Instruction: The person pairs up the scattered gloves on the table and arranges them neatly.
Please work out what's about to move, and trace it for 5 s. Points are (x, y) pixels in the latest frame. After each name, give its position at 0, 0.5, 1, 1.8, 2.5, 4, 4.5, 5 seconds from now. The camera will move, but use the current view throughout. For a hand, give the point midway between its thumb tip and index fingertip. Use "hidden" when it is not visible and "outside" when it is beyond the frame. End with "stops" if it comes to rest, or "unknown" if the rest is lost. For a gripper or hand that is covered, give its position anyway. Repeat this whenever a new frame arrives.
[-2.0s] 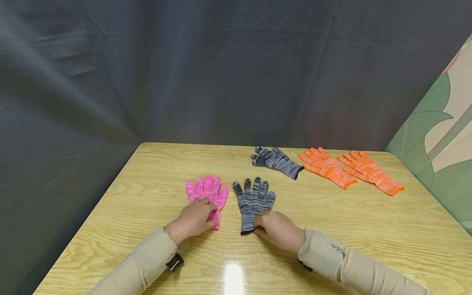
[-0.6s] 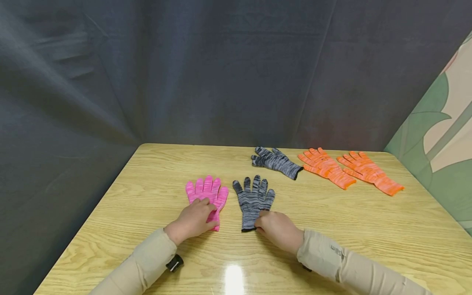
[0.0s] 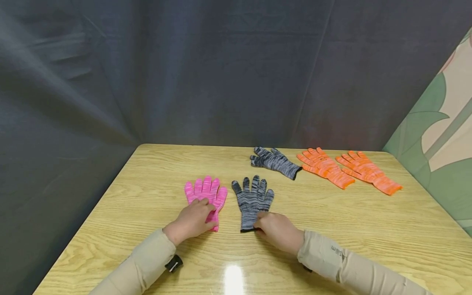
right hand: (262, 233) (269, 206) (293, 175) (300, 167) (300, 173) (299, 167) (301, 164) (298, 163)

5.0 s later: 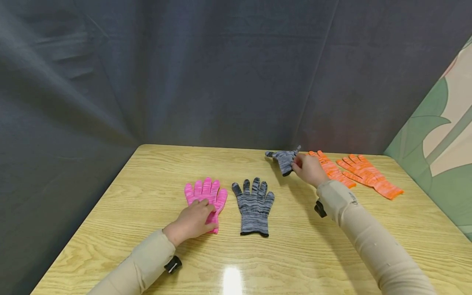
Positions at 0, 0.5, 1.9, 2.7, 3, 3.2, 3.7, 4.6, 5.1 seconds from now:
gray striped knit glove: (285, 159) (284, 158) (273, 166) (266, 177) (263, 180) (262, 181) (257, 184) (255, 188) (253, 194)
right hand: (299, 166) (298, 165) (288, 175) (281, 188) (278, 191) (276, 193) (271, 195) (269, 201) (266, 209)

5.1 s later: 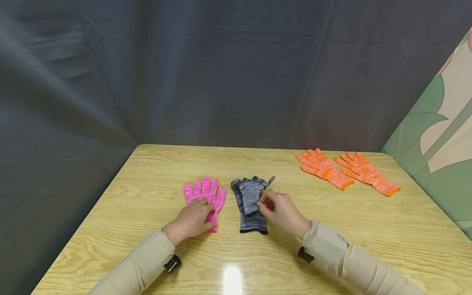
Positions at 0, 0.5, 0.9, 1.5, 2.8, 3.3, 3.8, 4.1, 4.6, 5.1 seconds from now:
gray striped knit glove: (251, 193) (252, 199) stops
left hand: (220, 220) (220, 220) (224, 220) (256, 240) (253, 237) (259, 233) (264, 239) stops
right hand: (265, 207) (266, 217) (266, 219) (266, 221) (271, 228) (270, 229) (282, 191) (279, 190) (278, 193) (278, 187)

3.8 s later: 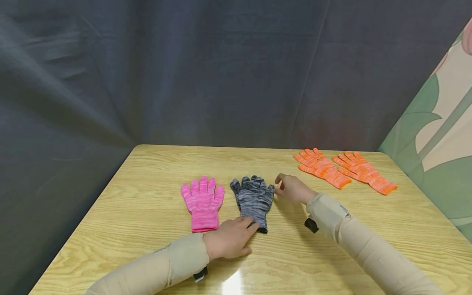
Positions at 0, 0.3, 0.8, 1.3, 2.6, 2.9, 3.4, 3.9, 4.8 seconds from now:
right hand: (279, 190) (277, 190) (276, 193) (276, 186) (266, 178) (260, 177) (261, 176) (250, 174) (249, 176)

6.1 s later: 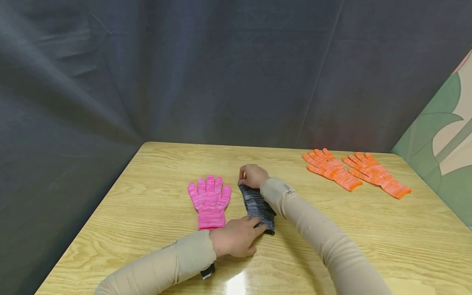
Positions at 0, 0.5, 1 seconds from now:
right hand: (245, 182) (262, 187) (283, 197)

